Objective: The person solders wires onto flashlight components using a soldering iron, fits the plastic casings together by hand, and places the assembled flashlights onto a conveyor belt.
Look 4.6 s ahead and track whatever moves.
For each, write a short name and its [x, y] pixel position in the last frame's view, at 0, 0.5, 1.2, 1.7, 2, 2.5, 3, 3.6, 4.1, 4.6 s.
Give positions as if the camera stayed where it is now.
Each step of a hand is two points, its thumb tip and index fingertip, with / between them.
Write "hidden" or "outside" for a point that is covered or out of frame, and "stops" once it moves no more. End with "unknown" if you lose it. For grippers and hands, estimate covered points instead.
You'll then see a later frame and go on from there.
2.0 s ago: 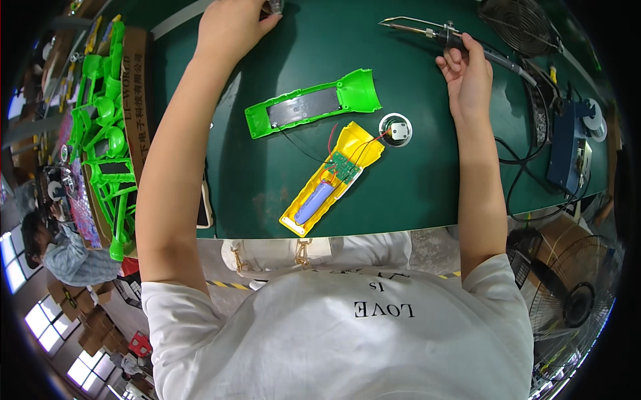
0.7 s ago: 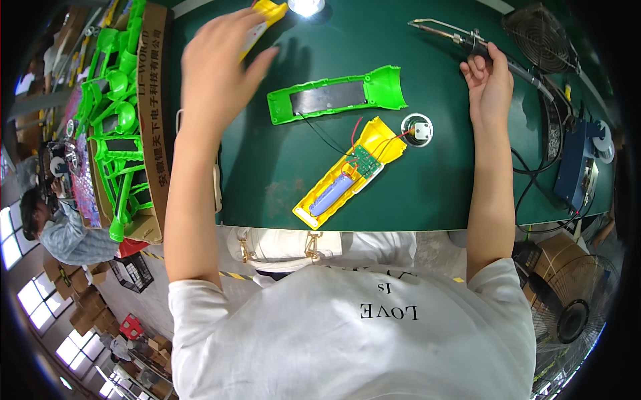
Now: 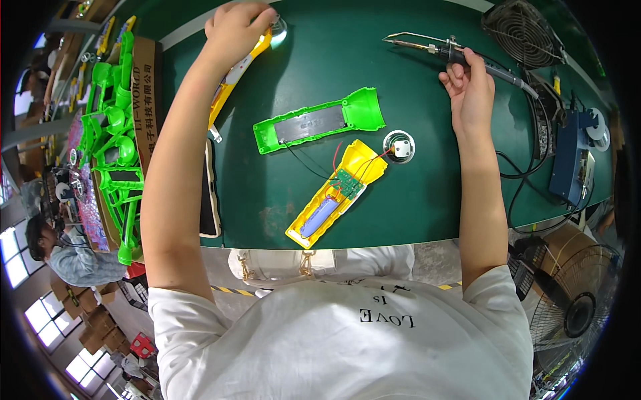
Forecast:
yellow flashlight casing half with battery and reflector: [234, 77] [234, 80] [237, 90] stops
small white plastic piece: [215, 134] [215, 134] [215, 134] [215, 134] [218, 136] [231, 157] [230, 154] [212, 163] [201, 152] [203, 123]
left hand: [270, 13]/[266, 8] [275, 22]/[263, 6] [297, 60]/[296, 32] [197, 134]/[187, 128] [226, 146]/[217, 139] [236, 174]/[220, 152] [231, 160]/[222, 146] [216, 163]/[213, 160] [196, 164]/[196, 162] [201, 125]/[200, 131]

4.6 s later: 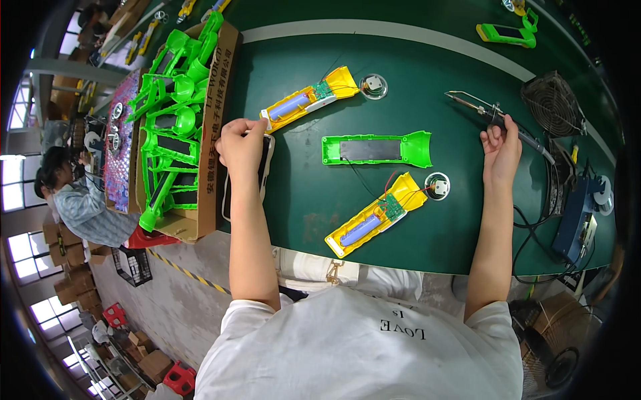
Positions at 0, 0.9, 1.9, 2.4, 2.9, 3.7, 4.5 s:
small white plastic piece: [265, 121] [265, 117] [310, 186] [316, 185] [298, 181] [325, 142] [259, 115]
left hand: [263, 122]/[259, 127] [262, 123]/[261, 130] [282, 158]/[285, 146] [311, 187]/[313, 179] [294, 181]/[298, 171] [311, 147]/[317, 134] [254, 107]/[253, 105]

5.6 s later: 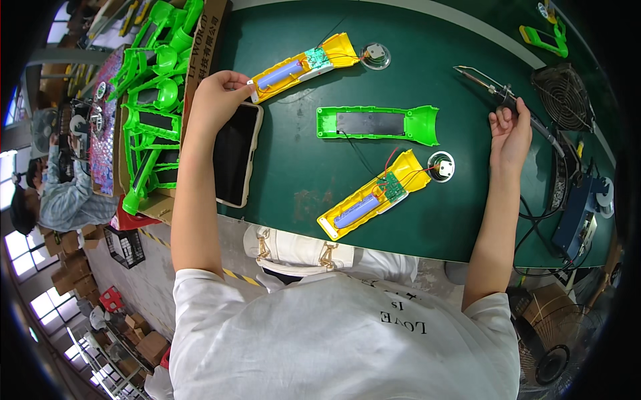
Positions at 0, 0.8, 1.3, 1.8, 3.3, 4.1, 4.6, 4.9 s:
soldering iron with solder feeder: hidden [509, 105] [505, 105] [501, 106] [510, 104] [451, 105] [482, 122] [477, 143]
green flashlight casing half with solar panel: [378, 124] [378, 124] [378, 124] [378, 124] [378, 124] [372, 127] [373, 144] [372, 145]
left hand: [251, 85]/[248, 83] outside unknown

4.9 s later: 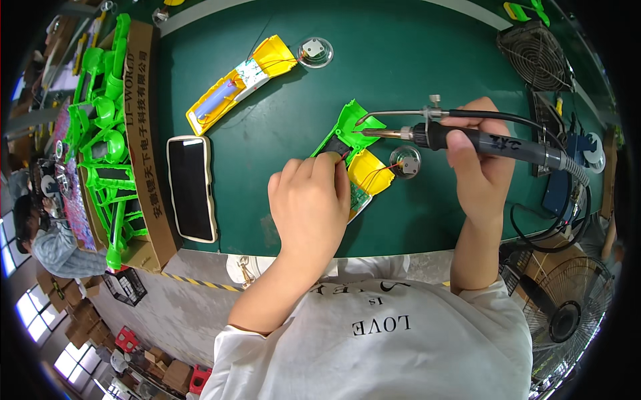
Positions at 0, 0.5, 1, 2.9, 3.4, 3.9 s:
soldering iron with solder feeder: [446, 137] [420, 133] [411, 134] [401, 131] stops
right hand: [445, 135]/[449, 125] [411, 132]/[416, 128] [398, 136]/[405, 130] [385, 134]/[397, 127] [385, 139]/[395, 129] [388, 140]/[398, 131]

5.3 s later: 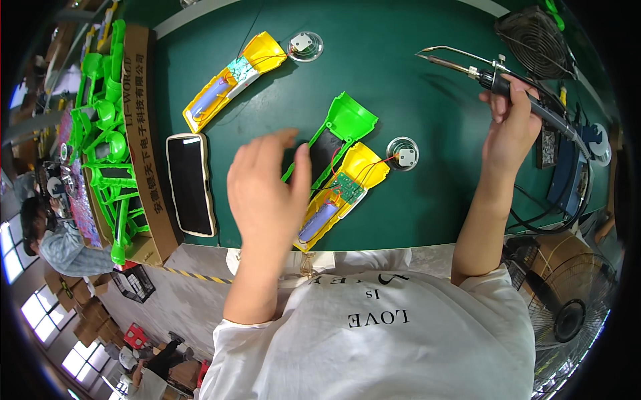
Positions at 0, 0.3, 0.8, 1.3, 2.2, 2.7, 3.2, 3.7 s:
soldering iron with solder feeder: [501, 85] [497, 86] [493, 79] [501, 86] [474, 95] [490, 89] [499, 68] [495, 64]
green flashlight casing half with solar panel: [324, 150] [329, 159] [325, 183] [334, 186] outside stops
yellow flashlight casing half with battery and reflector: [340, 198] [340, 198] [340, 198] [341, 198] outside stops
yellow flashlight casing half with battery and reflector: hidden hidden outside outside outside outside [357, 205] [363, 214]
left hand: [304, 152]/[293, 139] [311, 180]/[301, 159] [331, 210]/[308, 171] [343, 210]/[316, 170] outside outside [347, 204]/[374, 189] [369, 213]/[330, 174]
right hand: [514, 81]/[502, 77] [509, 81]/[499, 76] [503, 73]/[497, 72] [512, 81]/[504, 81] [488, 95]/[481, 93] [503, 88]/[493, 83] [505, 62]/[495, 63] [501, 57]/[491, 59]

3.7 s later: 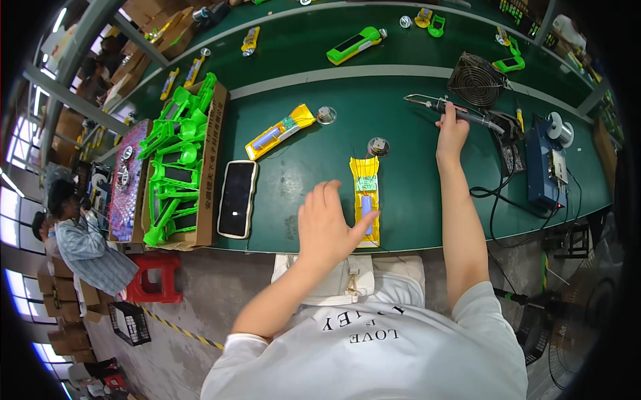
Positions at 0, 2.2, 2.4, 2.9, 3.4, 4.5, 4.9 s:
soldering iron with solder feeder: [448, 109] [442, 108] [440, 108] [449, 107] [471, 199] [458, 200] [486, 186]
left hand: [367, 214]/[339, 179] [247, 203]/[225, 195] [245, 203]/[221, 194] [323, 236]/[322, 217] [358, 217]/[353, 210] [359, 209]/[355, 208] [368, 208]/[364, 205]
right hand: [449, 102]/[445, 107] [447, 103]/[442, 109] [445, 102]/[440, 108] [454, 101]/[447, 108] [484, 203]/[477, 191] [467, 200]/[459, 194] [498, 188]/[487, 200]

